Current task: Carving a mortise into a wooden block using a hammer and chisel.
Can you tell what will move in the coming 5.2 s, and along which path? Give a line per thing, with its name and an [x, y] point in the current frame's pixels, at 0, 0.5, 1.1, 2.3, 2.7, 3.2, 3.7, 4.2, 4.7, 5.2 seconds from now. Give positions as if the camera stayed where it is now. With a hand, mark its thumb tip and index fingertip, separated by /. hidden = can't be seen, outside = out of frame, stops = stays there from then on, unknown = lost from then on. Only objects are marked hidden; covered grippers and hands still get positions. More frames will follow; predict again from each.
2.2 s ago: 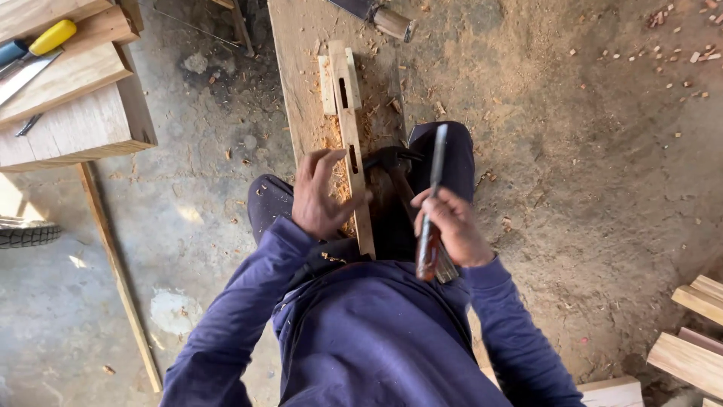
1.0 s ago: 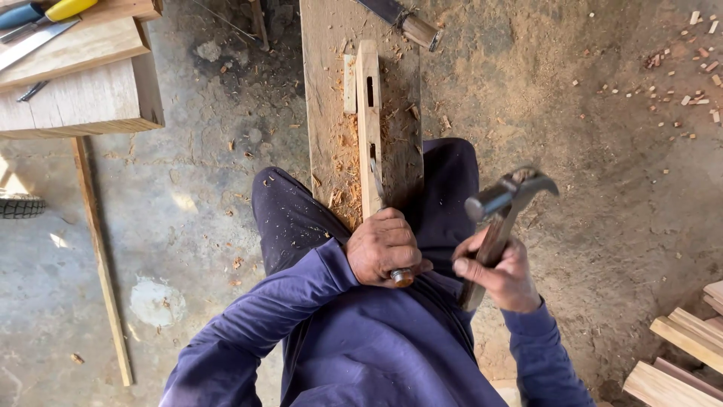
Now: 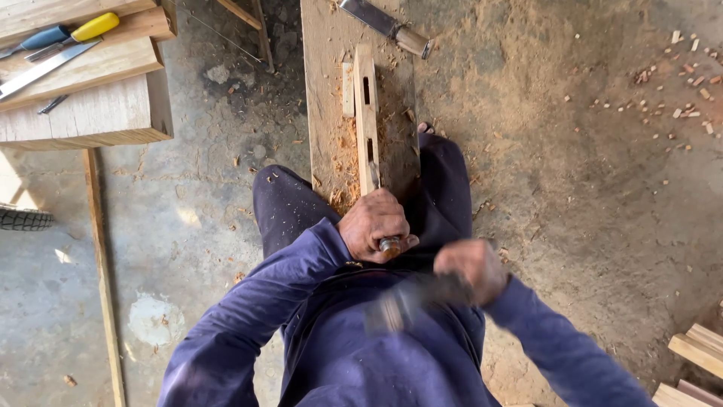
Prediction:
chisel with orange-red handle: [381, 208] [378, 201] [376, 200] [373, 204] [367, 190] [366, 197] [368, 188] [368, 128] [373, 155] [372, 177]
claw hammer with dark wooden handle: [429, 294] [411, 282] [426, 292] [407, 285] [400, 241] [401, 304] [400, 249] [414, 235] [449, 216] [441, 232]
left hand: [411, 242]/[399, 236] [405, 237]/[397, 228] [399, 240]/[392, 228] [409, 237]/[386, 226] [396, 232]/[382, 221] [393, 233]/[381, 223] [391, 231]/[384, 218] [404, 137]/[391, 138] [402, 164]/[389, 159] [400, 203]/[389, 181]
right hand: [435, 285]/[445, 278] [412, 309]/[434, 284] [424, 284]/[433, 271] [402, 316]/[403, 294] [397, 261]/[421, 257] [402, 297]/[413, 279] [391, 273]/[416, 256] [410, 261]/[425, 251] [451, 232]/[445, 236] [426, 252]/[442, 256]

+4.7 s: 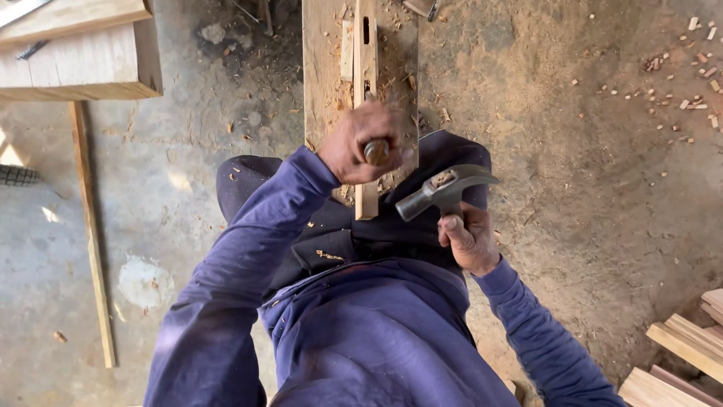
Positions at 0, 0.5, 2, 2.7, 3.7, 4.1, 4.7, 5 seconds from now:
chisel with orange-red handle: [374, 138] [371, 164] [376, 154] stops
claw hammer with dark wooden handle: [450, 206] [439, 220] [425, 192] [420, 187] stops
left hand: [404, 148]/[391, 142] [399, 190]/[389, 166] [345, 311]/[331, 324] [356, 311]/[353, 300] [346, 309]/[365, 294] [357, 311]/[364, 278] [361, 314]/[365, 303] [359, 321]/[368, 312]
right hand: [450, 222]/[442, 225] [422, 240]/[437, 244] [410, 200]/[414, 187] [379, 267]/[375, 263] [362, 280]/[356, 265] [367, 267]/[367, 262] [367, 290]/[369, 285] [366, 285]/[369, 279]

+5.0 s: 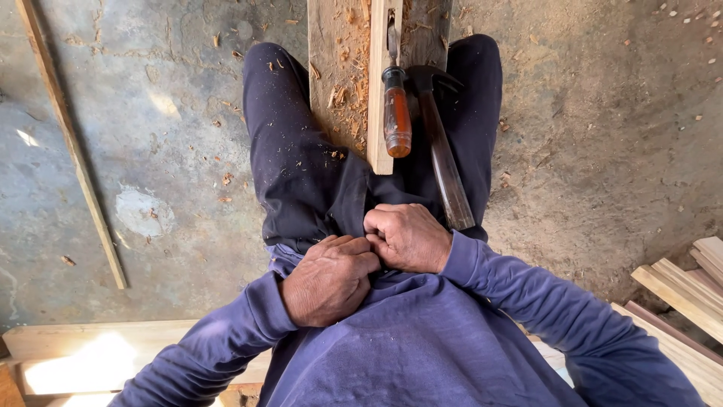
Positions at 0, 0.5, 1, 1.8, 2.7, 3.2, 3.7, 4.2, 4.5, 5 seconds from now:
left hand: [363, 280]/[372, 271] [380, 287]/[352, 252] [387, 297]/[354, 253] [383, 297]/[359, 274] [384, 309]/[363, 285] [342, 189]/[346, 185] [366, 150]/[359, 147] [370, 137]/[360, 136] stops
right hand: [370, 241]/[375, 234] [368, 236]/[365, 225] [365, 235]/[359, 224] [363, 236]/[370, 230] [363, 217]/[371, 210] [366, 203]/[366, 194] [369, 196]/[374, 194] [372, 182]/[371, 184] [367, 177]/[372, 183] [360, 205]/[363, 205]

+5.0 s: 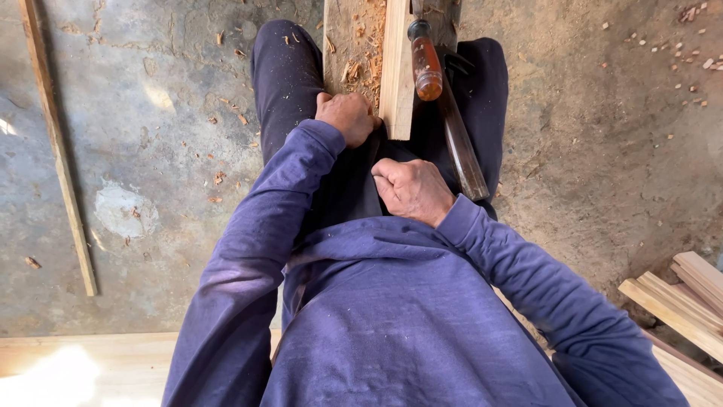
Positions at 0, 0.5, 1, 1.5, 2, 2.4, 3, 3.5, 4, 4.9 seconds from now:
chisel with orange-red handle: [421, 43] [421, 43] [421, 43] [421, 43] [421, 43] [421, 43] [421, 43] [427, 22] outside outside
claw hammer with dark wooden handle: [454, 119] [454, 119] [454, 119] [454, 119] [452, 120] [508, 199] [510, 210] [526, 163] [443, 71] [435, 86]
left hand: [378, 126]/[364, 127] [354, 164]/[381, 161] [363, 239]/[365, 201] [370, 167]/[362, 139] [348, 145]/[348, 130] [332, 141]/[329, 135] [369, 181]/[354, 132] [439, 116]/[418, 97] [451, 74]/[427, 57] outside/[449, 6]
right hand: [376, 178]/[378, 178] [405, 196]/[405, 187] [459, 220]/[460, 226] [432, 154]/[444, 144] [447, 124]/[456, 121] [486, 215]/[484, 207] [500, 209]/[513, 215] [509, 154]/[517, 159] [428, 68]/[434, 71] [416, 89]/[427, 92]

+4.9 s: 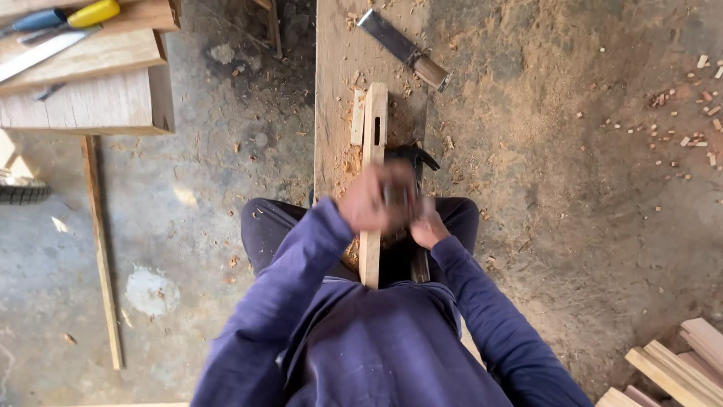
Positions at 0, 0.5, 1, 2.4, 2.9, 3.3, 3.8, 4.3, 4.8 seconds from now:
chisel with orange-red handle: [392, 194] [317, 239] [347, 252] [375, 202] [366, 201] [366, 223] [347, 130] [321, 165] [334, 234]
claw hammer with dark wooden handle: [418, 198] [410, 192] [410, 192] [564, 300] [475, 263] [479, 285] [484, 279] [482, 282] [451, 262]
left hand: [427, 212]/[404, 205] [378, 299]/[351, 269] [409, 298]/[387, 283] [439, 232]/[433, 215] [437, 221]/[426, 206] [420, 259]/[416, 246] [397, 89]/[388, 105] [377, 137]/[353, 147] [398, 210]/[380, 211]
right hand: [400, 204]/[412, 198] [380, 194]/[393, 154] [369, 212]/[375, 185] [539, 317]/[515, 276] [495, 306]/[484, 274] [479, 311]/[470, 300] [495, 302]/[470, 288] [454, 287]/[458, 287] [461, 287]/[450, 275]

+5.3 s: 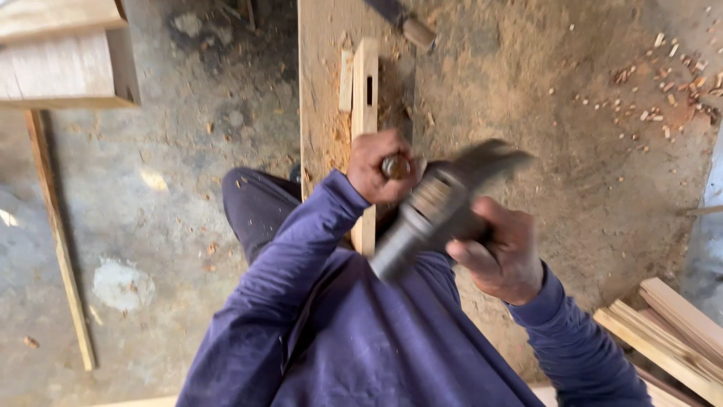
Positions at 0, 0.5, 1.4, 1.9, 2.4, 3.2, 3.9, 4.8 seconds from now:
chisel with orange-red handle: [391, 167] [384, 174] [375, 110] [397, 166] [367, 93] [394, 73] [385, 77] [387, 72]
claw hammer with dark wooden handle: [458, 215] [465, 216] [473, 215] [469, 220] [464, 221] [471, 134] [542, 67] [478, 148]
left hand: [416, 169]/[406, 159] [411, 180]/[399, 175] [410, 105]/[386, 101] [428, 161]/[415, 151] [393, 50]/[376, 57] [428, 64]/[413, 63] [407, 69]/[403, 62] [440, 120]/[424, 103]
right hand: [440, 235]/[453, 231] [466, 235]/[451, 243] [481, 226]/[455, 235] [476, 234]/[453, 241] [473, 235]/[447, 243] [468, 157]/[465, 165] [556, 66]/[537, 50] [475, 156]/[469, 174]

